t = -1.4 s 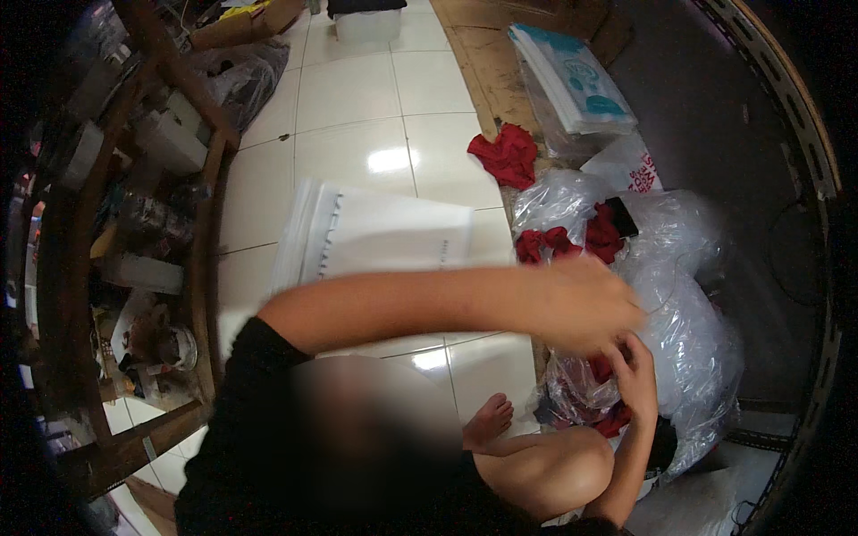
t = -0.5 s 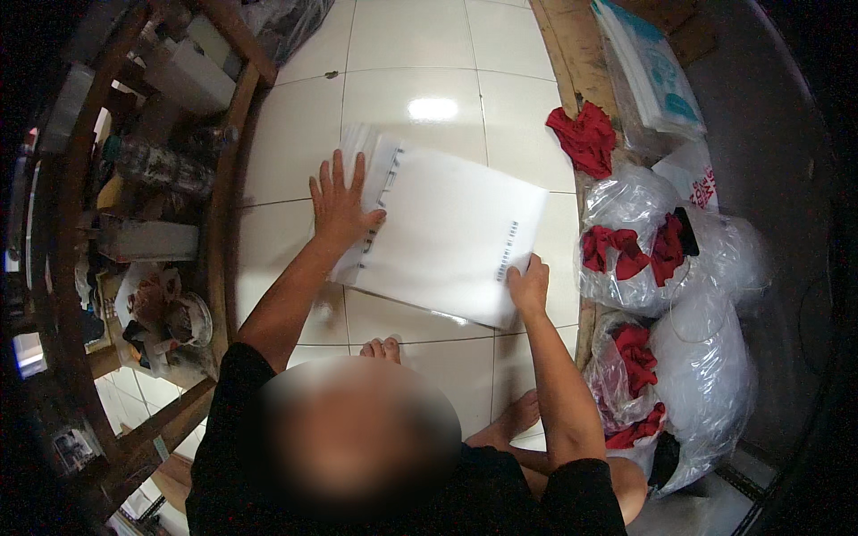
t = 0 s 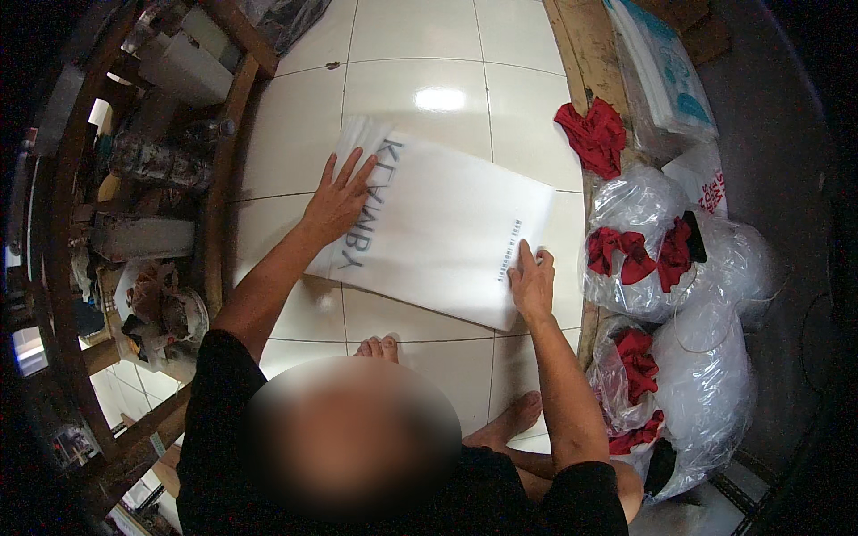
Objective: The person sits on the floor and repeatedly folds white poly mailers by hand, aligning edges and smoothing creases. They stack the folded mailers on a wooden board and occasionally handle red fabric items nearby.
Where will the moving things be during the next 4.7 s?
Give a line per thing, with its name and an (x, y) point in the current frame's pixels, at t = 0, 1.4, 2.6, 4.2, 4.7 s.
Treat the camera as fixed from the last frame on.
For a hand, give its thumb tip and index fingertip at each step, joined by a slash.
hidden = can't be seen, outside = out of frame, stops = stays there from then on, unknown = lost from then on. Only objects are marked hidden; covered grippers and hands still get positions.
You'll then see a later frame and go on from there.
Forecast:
stack of white KLAMBY plastic bags: (429, 225) (428, 221) (413, 225) (468, 257) (455, 265)
left hand: (357, 201)/(366, 183) (386, 239)/(376, 211) (359, 244)/(361, 247) (316, 264)/(319, 220) (398, 290)/(386, 249)
right hand: (514, 274)/(526, 242) (467, 266)/(480, 240) (444, 171)/(444, 168) (583, 276)/(583, 240) (493, 291)/(544, 256)

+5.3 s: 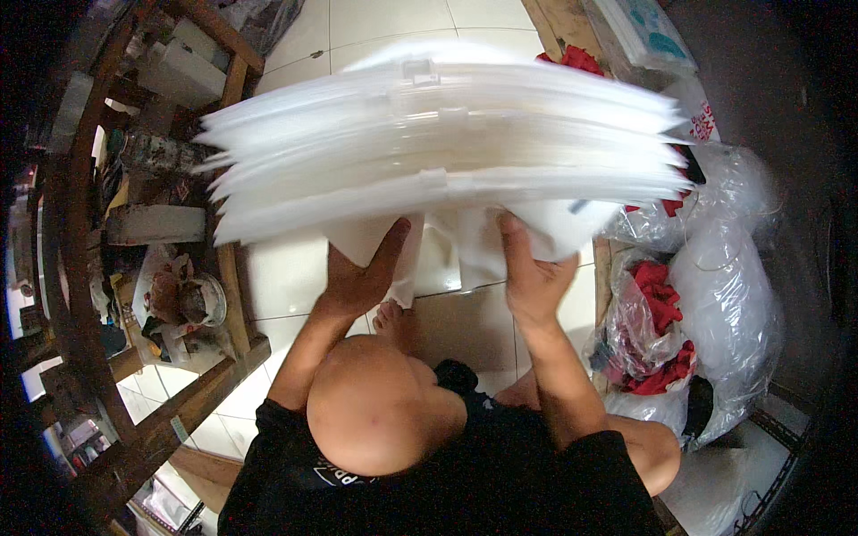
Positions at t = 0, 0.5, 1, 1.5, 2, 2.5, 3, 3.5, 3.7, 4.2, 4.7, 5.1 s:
stack of white KLAMBY plastic bags: (442, 161) (440, 167) (426, 187) (437, 175) (432, 157) (420, 181) (432, 202) (440, 209) (430, 160) (431, 182) (432, 174) (424, 189)
left hand: (401, 234)/(392, 218) (394, 247)/(385, 232) (404, 256)/(392, 228) (409, 245)/(398, 220) (399, 239)/(397, 231) (383, 248)/(381, 237) (399, 254)/(394, 243) (401, 261)/(395, 250) (404, 255)/(395, 243) (411, 247)/(399, 230) (421, 241)/(405, 223) (411, 253)/(395, 232)
right hand: (491, 229)/(499, 212) (471, 240)/(481, 221) (478, 229)/(486, 212) (486, 223)/(489, 212) (488, 221)/(491, 206) (483, 219)/(490, 197) (477, 230)/(482, 214) (481, 231)/(491, 213) (484, 223)/(490, 203) (480, 229)/(483, 214) (467, 221)/(469, 215) (470, 234)/(472, 219)

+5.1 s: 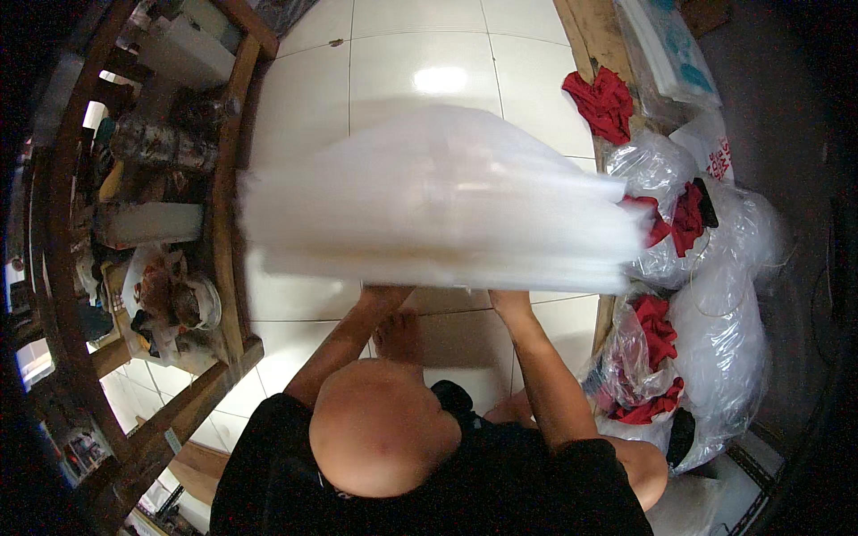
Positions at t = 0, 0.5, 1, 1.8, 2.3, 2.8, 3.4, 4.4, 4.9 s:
stack of white KLAMBY plastic bags: (442, 204) (469, 208) (447, 170) (418, 192) (416, 196) (421, 191) stops
left hand: (421, 268)/(406, 244) (418, 261)/(409, 235) (401, 229)/(395, 216) (365, 228)/(333, 207) (396, 304)/(389, 280) (404, 299)/(408, 287) (407, 290)/(404, 276) (405, 283)/(410, 265) (407, 275)/(407, 258)
right hand: (485, 257)/(489, 241) (486, 250)/(496, 235) (503, 236)/(506, 226) (472, 180)/(492, 176) (469, 248)/(467, 229) (452, 284)/(447, 276) (456, 281)/(448, 270) (450, 271)/(445, 264) (446, 268)/(442, 260)

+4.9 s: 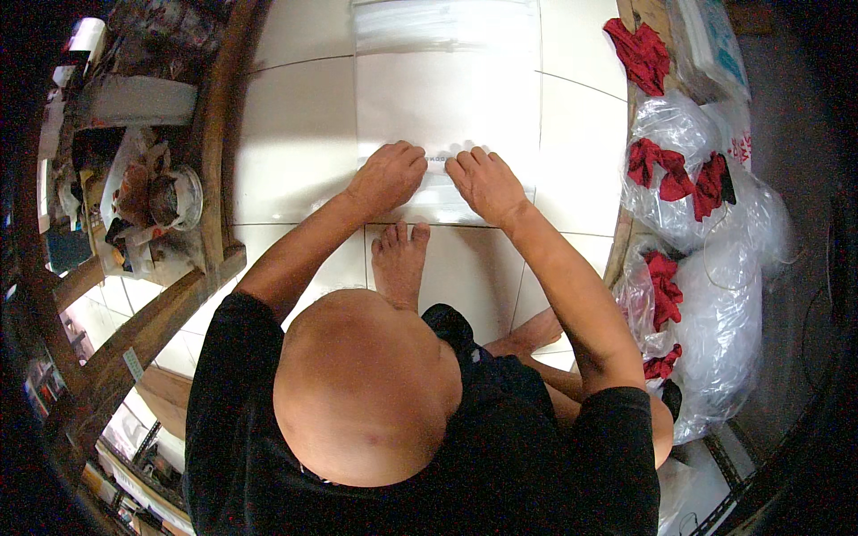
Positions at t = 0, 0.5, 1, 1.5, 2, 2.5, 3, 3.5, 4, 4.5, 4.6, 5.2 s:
left hand: (416, 181)/(419, 163) (418, 185)/(421, 169) (425, 173)/(426, 160) (439, 233)/(441, 203) (428, 226)/(436, 205) (421, 215)/(427, 199) (419, 201)/(418, 194) (438, 239)/(437, 207) (433, 242)/(431, 220) (399, 222)/(401, 210) (400, 221)/(402, 209) (396, 215)/(389, 204)
right hand: (462, 179)/(458, 169) (450, 182)/(455, 175) (461, 176)/(456, 164) (460, 188)/(457, 181) (462, 198)/(459, 185) (461, 195)/(459, 185) (464, 193)/(460, 183) (464, 194)/(460, 184) (458, 208)/(454, 195) (456, 214)/(455, 204) stops

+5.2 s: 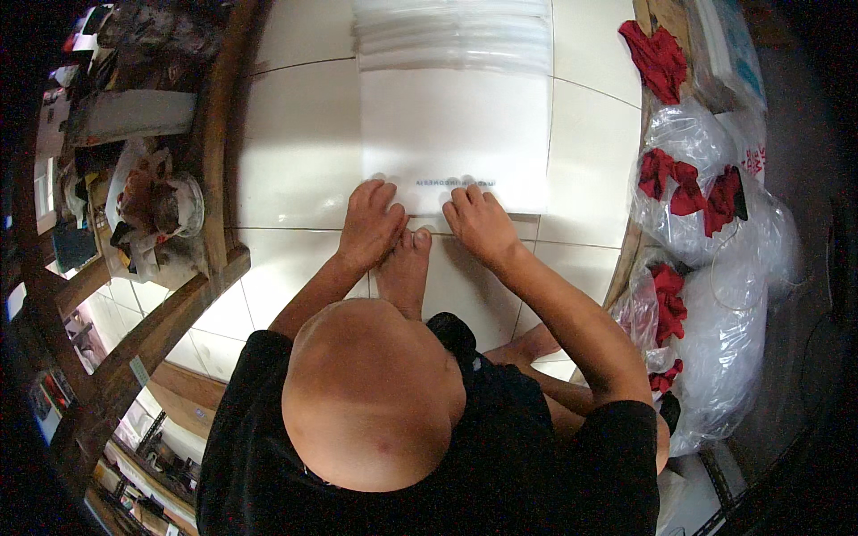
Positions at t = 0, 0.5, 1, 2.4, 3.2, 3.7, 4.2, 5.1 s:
left hand: (401, 221)/(394, 211) (393, 218)/(377, 200) (388, 220)/(377, 199) (436, 215)/(438, 169) (494, 185)/(509, 146) (506, 76)/(537, 50) (467, 149)/(494, 115) (485, 34)/outside
right hand: (457, 219)/(458, 209) (523, 196)/(538, 181) (516, 203)/(526, 177) (407, 195)/(418, 149) (433, 187)/(446, 146) (429, 200)/(444, 158) (430, 204)/(445, 167) (485, 211)/(494, 230)

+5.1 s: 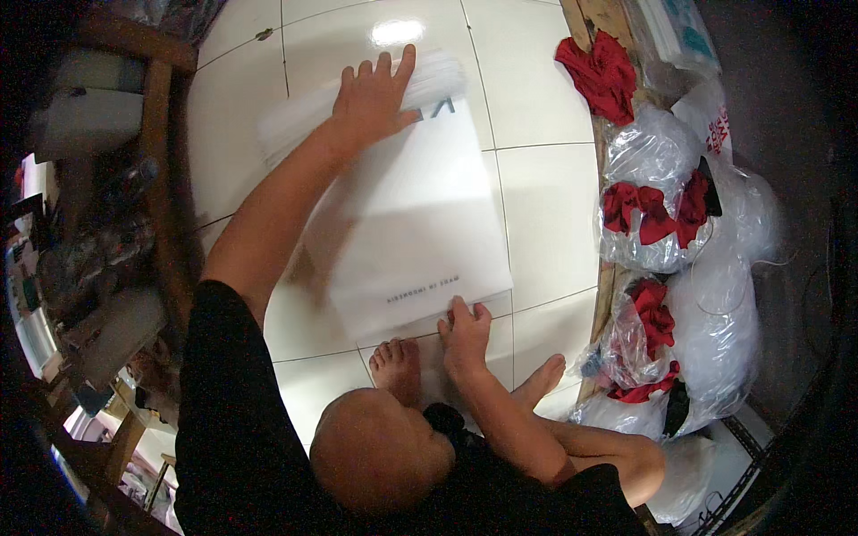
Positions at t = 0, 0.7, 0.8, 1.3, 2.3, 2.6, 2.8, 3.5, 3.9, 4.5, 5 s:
stack of white KLAMBY plastic bags: (391, 198) (397, 204) (398, 203) (449, 173) (464, 130) (456, 123) (462, 120) (464, 151) (440, 99) (319, 228) (294, 239)
left hand: (409, 117)/(413, 52) (398, 111)/(400, 64) (397, 112)/(397, 68) (371, 85)/(337, 54) (340, 153)/(289, 146) (361, 161)/(285, 149) (353, 155)/(297, 141) (343, 168)/(288, 157) (314, 155)/(273, 144) (301, 336)/(291, 341) (344, 337)/(348, 340)
right hand: (458, 300)/(472, 304) (419, 302)/(426, 284) (414, 299)/(419, 285) (534, 246)/(526, 243) (567, 254)/(567, 244) (544, 252)/(543, 242) (555, 245)/(553, 231) (556, 246)/(555, 234) (615, 123)/(614, 117) (349, 70)/(340, 69) (187, 147)/(184, 175)

